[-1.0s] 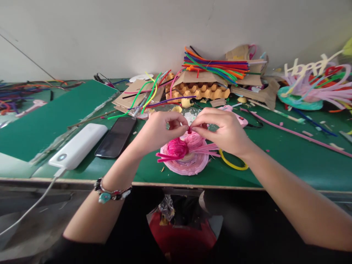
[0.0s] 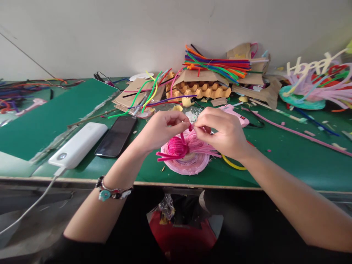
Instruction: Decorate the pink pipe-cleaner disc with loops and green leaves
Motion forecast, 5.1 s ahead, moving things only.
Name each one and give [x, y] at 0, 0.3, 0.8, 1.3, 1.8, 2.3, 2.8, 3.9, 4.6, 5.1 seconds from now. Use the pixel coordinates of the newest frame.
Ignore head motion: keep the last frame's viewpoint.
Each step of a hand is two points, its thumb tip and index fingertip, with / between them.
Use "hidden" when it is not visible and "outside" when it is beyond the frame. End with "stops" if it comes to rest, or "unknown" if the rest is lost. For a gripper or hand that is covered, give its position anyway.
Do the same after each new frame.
left hand: [188, 125]/[188, 129] [186, 126]/[187, 130] [182, 126]/[179, 132] [185, 127]/[183, 131] [185, 127]/[183, 132] [185, 126]/[185, 131] [185, 127]/[189, 127] stops
right hand: [197, 126]/[200, 136] [197, 127]/[198, 133] [189, 132]/[194, 136] [189, 130]/[191, 132] [189, 129]/[191, 134] [196, 125]/[193, 124] [195, 125]/[193, 127] [191, 129]/[189, 129] stops

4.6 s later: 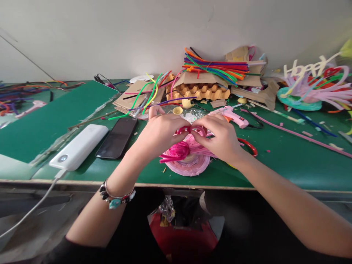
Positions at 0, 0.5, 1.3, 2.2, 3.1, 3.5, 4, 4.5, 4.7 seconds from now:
left hand: [186, 131]/[188, 131] [186, 130]/[189, 130] [188, 129]/[190, 130] [190, 130]/[190, 129] [182, 131]/[183, 132] [183, 128]/[185, 130] [181, 137]/[172, 142] [179, 133]/[168, 141] [179, 133]/[169, 141]
right hand: [193, 130]/[191, 131] [192, 130]/[192, 130] [193, 129]/[193, 131] [195, 128]/[194, 131] [197, 128]/[195, 130] [196, 127]/[195, 129] [197, 137]/[198, 138] [196, 133]/[199, 136] [198, 136]/[196, 137]

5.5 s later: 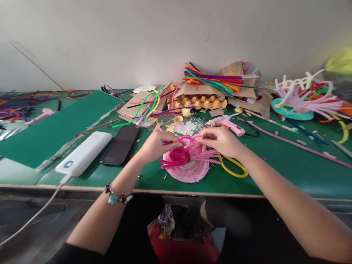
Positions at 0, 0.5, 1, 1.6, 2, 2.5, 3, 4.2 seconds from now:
left hand: [183, 144]/[183, 148] [136, 139]/[129, 126] [136, 138]/[128, 121] [116, 127]/[118, 126] [105, 134]/[109, 133] [111, 151]/[101, 135] unknown
right hand: [197, 142]/[201, 146] [203, 139]/[198, 137] [205, 138]/[200, 138] [206, 135]/[202, 137] stops

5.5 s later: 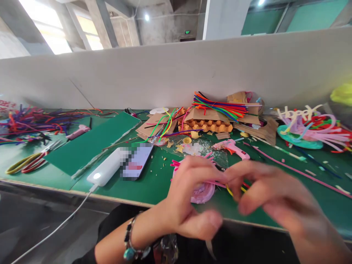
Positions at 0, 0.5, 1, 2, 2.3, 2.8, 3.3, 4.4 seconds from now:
left hand: [234, 243]/[235, 194] [236, 236]/[253, 207] unknown
right hand: [249, 196]/[236, 210] [198, 231]/[196, 240] [212, 175]/[207, 219] [226, 147]/[219, 168] [225, 150]/[218, 172] [234, 146]/[226, 163] [218, 155]/[216, 157] [200, 178]/[196, 162]

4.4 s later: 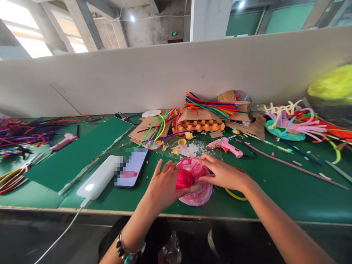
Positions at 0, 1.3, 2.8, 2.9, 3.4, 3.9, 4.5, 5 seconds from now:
left hand: [190, 189]/[182, 168] [187, 187]/[183, 172] [185, 168]/[184, 171] [185, 169]/[184, 175] [186, 175]/[182, 180] [187, 177]/[181, 180] [187, 177]/[182, 179] [183, 175]/[182, 176]
right hand: [198, 179]/[192, 163] [199, 181]/[197, 171] [197, 172]/[199, 174] stops

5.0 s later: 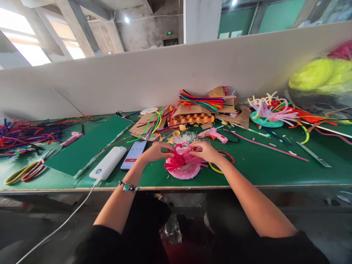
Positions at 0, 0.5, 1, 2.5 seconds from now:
left hand: [175, 155]/[175, 157] [176, 156]/[174, 160] [176, 158]/[175, 160] [170, 170]/[170, 147]
right hand: [187, 152]/[189, 154] [189, 154]/[190, 157] [188, 153]/[189, 156] [222, 131]/[222, 127]

